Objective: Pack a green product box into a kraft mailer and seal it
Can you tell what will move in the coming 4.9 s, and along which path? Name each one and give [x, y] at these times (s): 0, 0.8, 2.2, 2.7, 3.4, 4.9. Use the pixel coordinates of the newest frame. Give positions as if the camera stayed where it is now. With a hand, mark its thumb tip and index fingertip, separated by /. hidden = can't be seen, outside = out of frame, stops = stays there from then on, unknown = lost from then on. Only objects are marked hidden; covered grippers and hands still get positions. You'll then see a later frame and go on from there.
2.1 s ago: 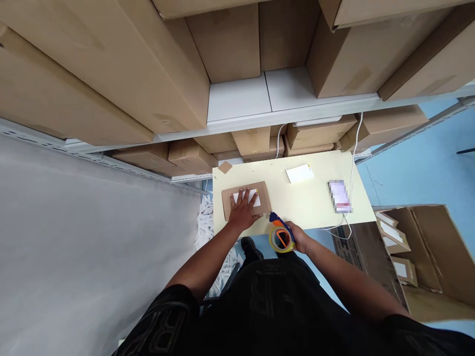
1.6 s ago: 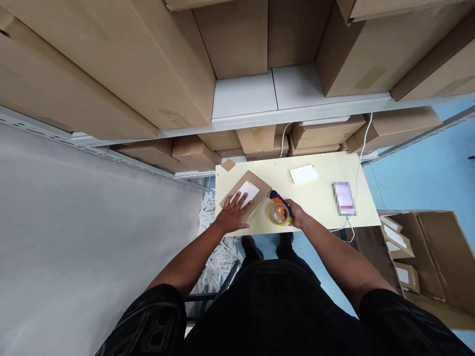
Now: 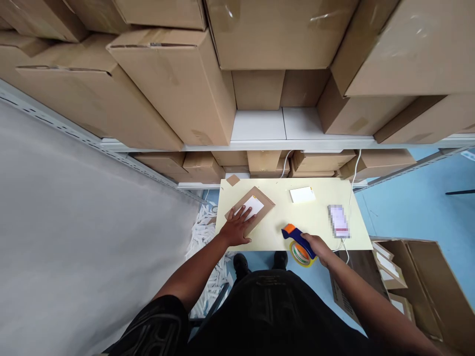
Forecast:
flat kraft mailer box: [250, 210] [251, 210] [251, 213] [261, 220] [264, 218] [263, 216]
orange and blue tape dispenser: [299, 245] [312, 212] [293, 122] stops
left hand: [251, 241]/[256, 215] [249, 236]/[256, 215] [243, 240]/[238, 229] [245, 241]/[242, 225] [239, 224]/[240, 222] [307, 195]/[305, 195]
right hand: [300, 234]/[300, 242] [317, 214]/[318, 221] [274, 207]/[272, 208] [285, 233]/[281, 234] [294, 219]/[290, 220] [325, 226]/[320, 230]

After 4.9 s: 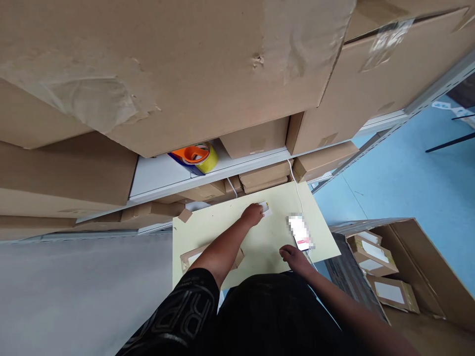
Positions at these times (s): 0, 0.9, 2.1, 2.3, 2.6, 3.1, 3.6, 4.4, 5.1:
white shipping label: [262, 208] [239, 221] [165, 300] [175, 304] [170, 317] [177, 308] [181, 301] [184, 302] [187, 294]
left hand: [263, 215]/[262, 215] [230, 223]/[228, 224] [124, 330]/[145, 313] [143, 329]/[154, 320] [150, 346]/[161, 337] [160, 339]/[166, 336] [166, 333]/[171, 330] [168, 330]/[170, 328] [173, 320]/[174, 321]
right hand: [281, 250]/[279, 254] [254, 222]/[248, 211] [180, 291]/[189, 283] [167, 313]/[179, 298] [170, 320]/[181, 304] [177, 312]/[187, 298] [180, 306]/[189, 296] [182, 307]/[190, 296] [185, 299]/[193, 291]

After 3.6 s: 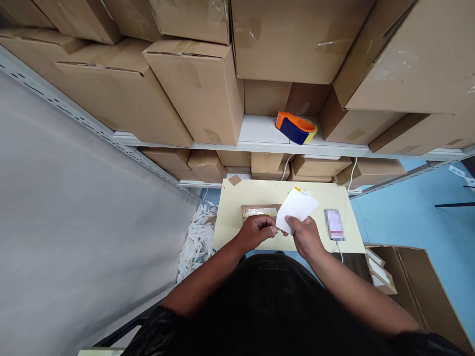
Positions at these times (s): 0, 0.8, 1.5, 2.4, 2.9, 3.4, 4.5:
white shipping label: [296, 210] [295, 213] [294, 210] [267, 218] [252, 230] [241, 224] [266, 226]
left hand: [277, 229]/[274, 232] [274, 230]/[272, 231] [274, 227]/[272, 229] [266, 225]/[265, 228] [250, 233]/[248, 236] [189, 254]/[188, 258] [254, 231]/[255, 231]
right hand: [286, 216]/[285, 216] [285, 218]/[284, 217] [285, 216]/[284, 216] [274, 221]/[273, 226] [254, 229]/[255, 233] [256, 216]/[256, 221] [275, 227]/[278, 225]

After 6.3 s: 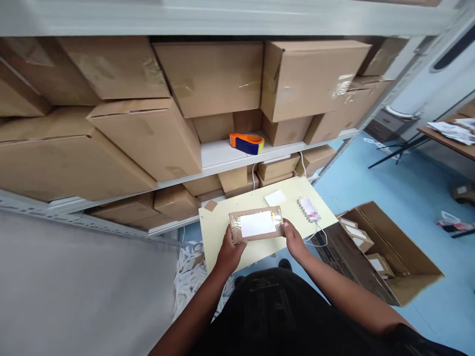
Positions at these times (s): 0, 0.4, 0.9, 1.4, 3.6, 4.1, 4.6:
flat kraft mailer box: [257, 224] [308, 220] [379, 213] [420, 209] hidden hidden hidden
white shipping label: [258, 223] [308, 219] [379, 212] [420, 208] hidden hidden hidden
left hand: [244, 241]/[233, 223] [292, 232]/[284, 213] [361, 220]/[349, 201] [397, 202]/[398, 192] [266, 300]/[261, 292] [252, 318]/[246, 312] outside
right hand: [285, 223]/[279, 218] [345, 224]/[329, 219] [425, 223]/[396, 217] [462, 230]/[437, 229] unknown

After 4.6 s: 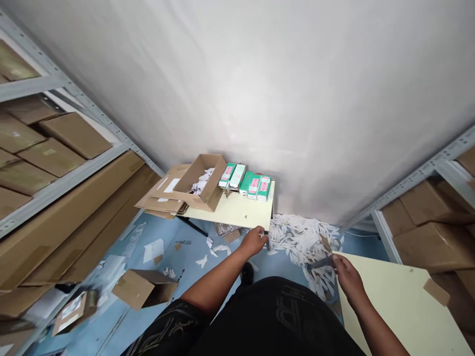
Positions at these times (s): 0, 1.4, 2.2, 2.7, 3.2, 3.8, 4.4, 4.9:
green product box: [237, 176] [238, 168] [294, 219] [373, 312] [383, 344] [400, 347] [403, 348] [391, 341]
pale green bottle: hidden hidden hidden hidden hidden hidden outside [426, 352]
left hand: [266, 236]/[265, 233] [235, 172]/[232, 172] [274, 205]/[280, 214] [338, 286]/[334, 285] [378, 340]/[433, 355] [408, 340]/[439, 352] [433, 347]/[451, 354] outside/[422, 345]

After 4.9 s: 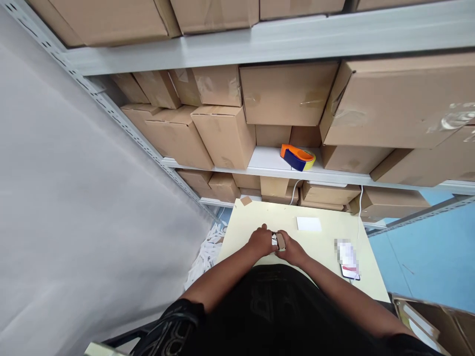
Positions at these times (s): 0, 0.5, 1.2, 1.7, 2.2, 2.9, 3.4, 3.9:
pale green bottle: [274, 240] [271, 236] [268, 220] [273, 212] [288, 224] [277, 232] [252, 245] [267, 245]
left hand: [277, 248]/[272, 239] [270, 237]/[268, 229] [266, 219]/[267, 207] [257, 198]/[258, 186] [287, 218]/[282, 203] [277, 231]/[273, 221] [247, 235]/[254, 229] [266, 235]/[270, 226]
right hand: [278, 254]/[277, 232] [271, 248]/[275, 231] [267, 247]/[272, 229] [289, 219]/[275, 222] [303, 230]/[287, 237] [281, 260]/[292, 243] [253, 273]/[264, 258] [272, 276]/[272, 260]

